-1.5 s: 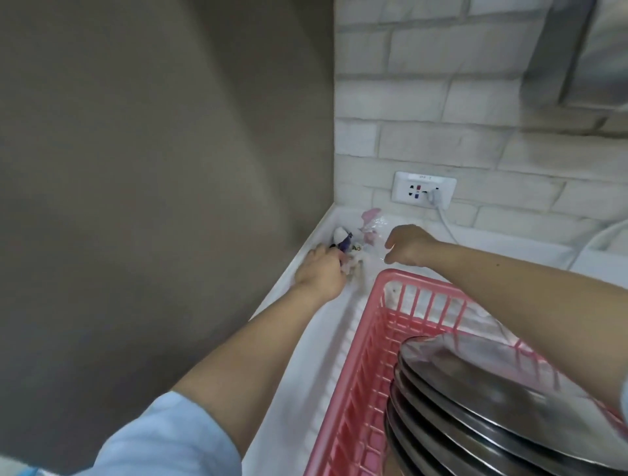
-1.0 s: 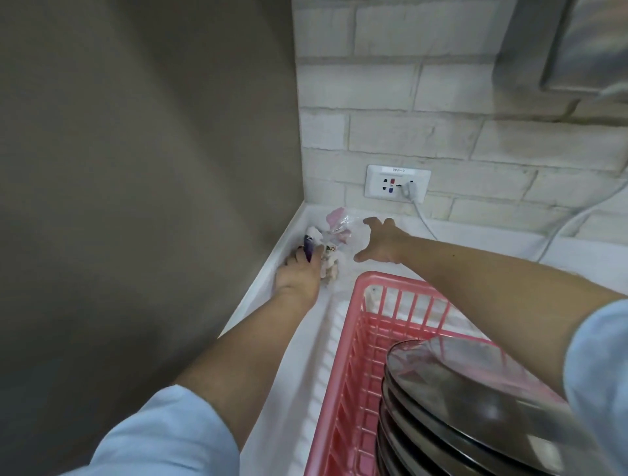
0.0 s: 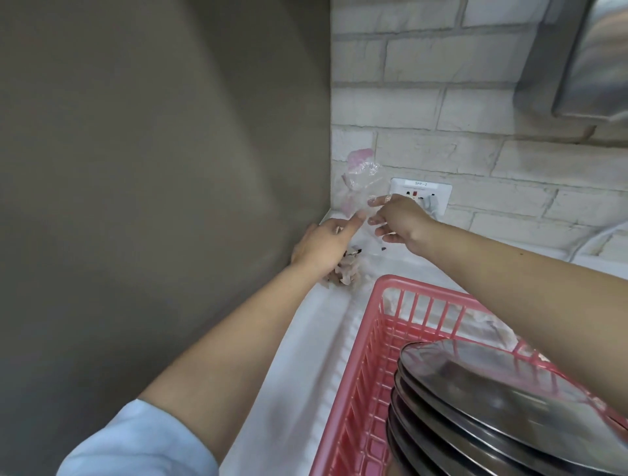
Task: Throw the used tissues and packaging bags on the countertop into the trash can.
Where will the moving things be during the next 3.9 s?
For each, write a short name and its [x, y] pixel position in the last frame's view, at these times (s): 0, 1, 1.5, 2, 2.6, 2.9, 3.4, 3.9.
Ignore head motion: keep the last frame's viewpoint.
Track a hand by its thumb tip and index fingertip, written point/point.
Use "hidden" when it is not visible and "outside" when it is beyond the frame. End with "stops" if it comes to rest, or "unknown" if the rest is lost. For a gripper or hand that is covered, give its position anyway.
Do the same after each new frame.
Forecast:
clear and pink plastic bag: [362, 179] [288, 297] outside outside outside outside outside hidden
purple and silver wrapper: [305, 270] [249, 357] outside outside outside outside outside hidden
left hand: [364, 206]/[355, 222] [277, 297]/[284, 304] [167, 467]/outside outside outside outside outside [242, 433]/[246, 427]
right hand: [386, 215]/[371, 205] [282, 317]/[275, 264] [214, 448]/[246, 452] outside outside outside outside [271, 393]/[274, 386]

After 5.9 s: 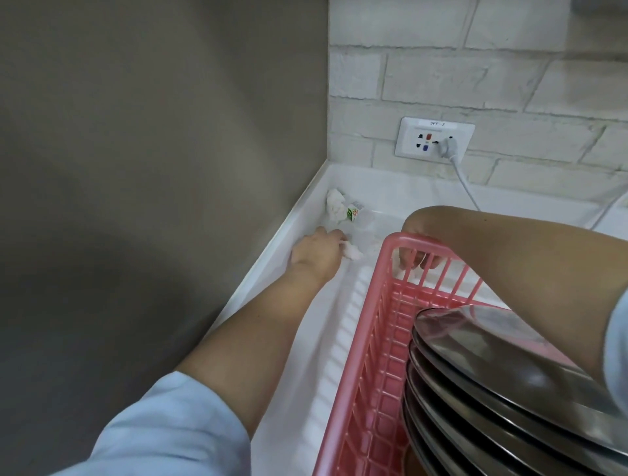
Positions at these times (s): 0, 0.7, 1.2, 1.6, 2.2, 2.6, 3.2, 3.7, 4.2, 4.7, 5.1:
crumpled brown and white tissue: [348, 249] [337, 240] [308, 283] outside outside outside outside outside stops
crumpled white tissue: hidden [384, 197] [347, 250] [271, 407] outside outside outside outside stops
left hand: [337, 244]/[340, 234] [348, 231]/[327, 235] [314, 231]/[313, 270] [202, 401]/[244, 385] outside outside outside outside outside [280, 434]/[275, 399] [333, 271]/[312, 253]
right hand: [414, 264]/[415, 267] [377, 181]/[383, 177] [335, 244]/[334, 250] [227, 445]/[246, 427] outside outside outside outside outside [281, 409]/[270, 378] [391, 241]/[382, 234]

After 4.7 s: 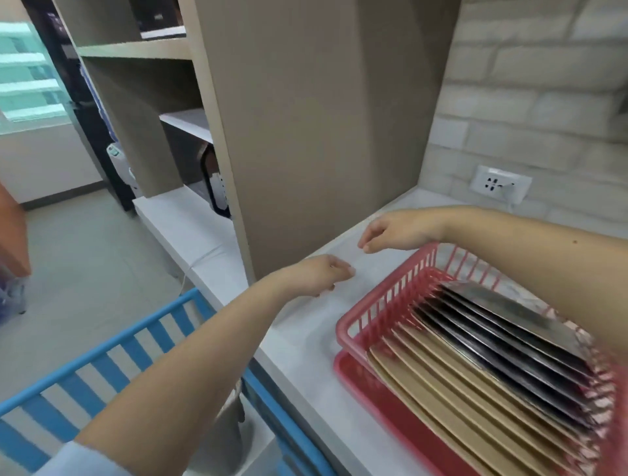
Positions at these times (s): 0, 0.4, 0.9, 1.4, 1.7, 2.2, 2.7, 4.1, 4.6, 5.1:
white wrapper with green print: [420, 220] [420, 220] [420, 220] [420, 220] [428, 229] [422, 225] [413, 191] [155, 387] [187, 405] hidden
left hand: [356, 267]/[354, 268] [398, 230]/[390, 225] [415, 230]/[414, 221] [430, 239]/[438, 217] [433, 235]/[427, 227] [430, 224]/[415, 220] [422, 184]/[425, 182] [164, 393]/[140, 388] [179, 390]/[154, 379] [258, 316]/[261, 319]
right hand: [362, 248]/[358, 247] [435, 223]/[434, 223] [445, 227]/[454, 228] [464, 229]/[462, 236] [463, 236]/[466, 238] [467, 225]/[466, 225] [412, 206]/[419, 181] [194, 393]/[187, 378] [205, 398]/[205, 378] [270, 341]/[266, 335]

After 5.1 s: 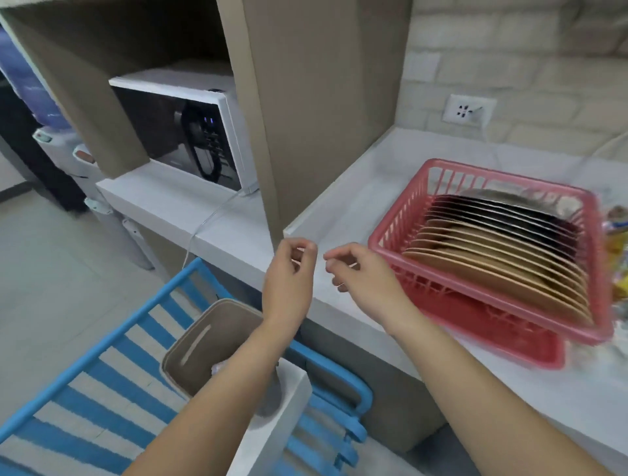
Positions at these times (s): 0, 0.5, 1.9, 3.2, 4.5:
small white tissue: hidden hidden outside [254, 327] hidden
crumpled brown tissue: hidden hidden outside [332, 320] hidden
left hand: [311, 241]/[313, 244] [611, 186]/[616, 184] outside [240, 325]/[253, 295] [298, 336]/[294, 323]
right hand: [329, 259]/[323, 256] outside outside [324, 312]/[318, 308] [332, 363]/[325, 335]

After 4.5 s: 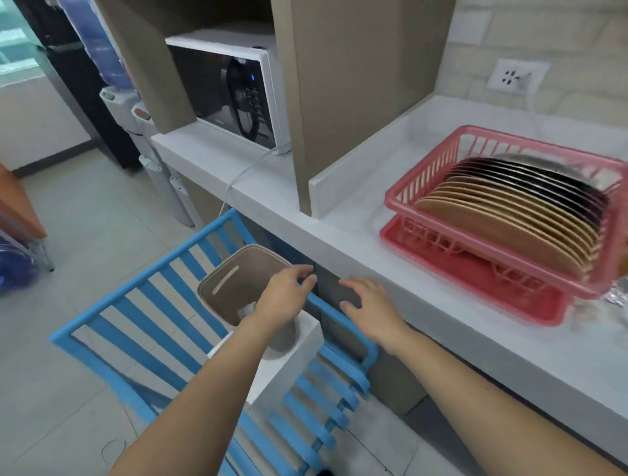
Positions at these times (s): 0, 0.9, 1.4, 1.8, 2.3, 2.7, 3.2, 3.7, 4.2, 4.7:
crumpled yellowish tissue: outside outside outside outside outside outside outside [364, 364] [257, 333] [243, 280]
small white tissue wad: outside outside outside outside outside outside outside [478, 379] [325, 332] [283, 261]
left hand: [314, 274]/[312, 266] outside outside outside outside outside outside [381, 365]/[366, 351] [262, 319]/[249, 312] [253, 280]/[235, 265]
right hand: [343, 300]/[339, 277] outside outside outside outside outside outside [445, 373]/[437, 372] [330, 319]/[332, 338] [286, 253]/[281, 263]

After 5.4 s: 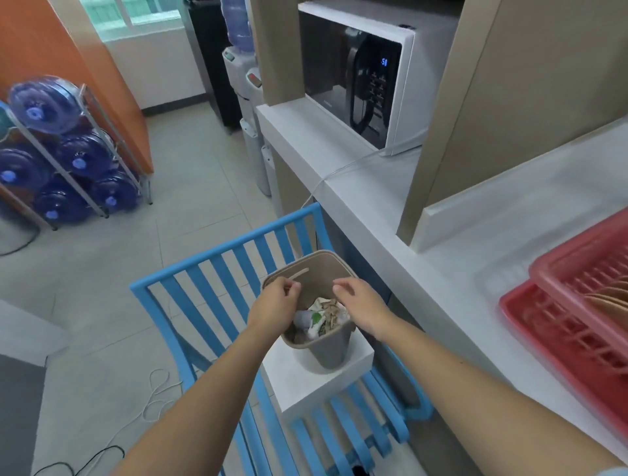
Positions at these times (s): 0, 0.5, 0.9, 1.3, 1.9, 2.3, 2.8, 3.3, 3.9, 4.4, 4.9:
stained white tissue: outside outside outside outside outside outside outside [386, 356] [308, 294] [304, 302] hidden
white tissue piece: outside outside outside outside outside outside outside [473, 422] [342, 307] [329, 291] [333, 320]
left hand: [298, 280]/[296, 285] [407, 351]/[412, 344] outside outside outside outside outside [385, 353]/[384, 349] [317, 292]/[309, 283] [305, 272]/[305, 275] [323, 286]/[324, 291]
right hand: [335, 286]/[333, 282] [446, 380]/[429, 371] outside outside outside outside outside [490, 417]/[480, 443] [338, 309]/[347, 301] [329, 297]/[334, 292] [348, 302]/[342, 300]

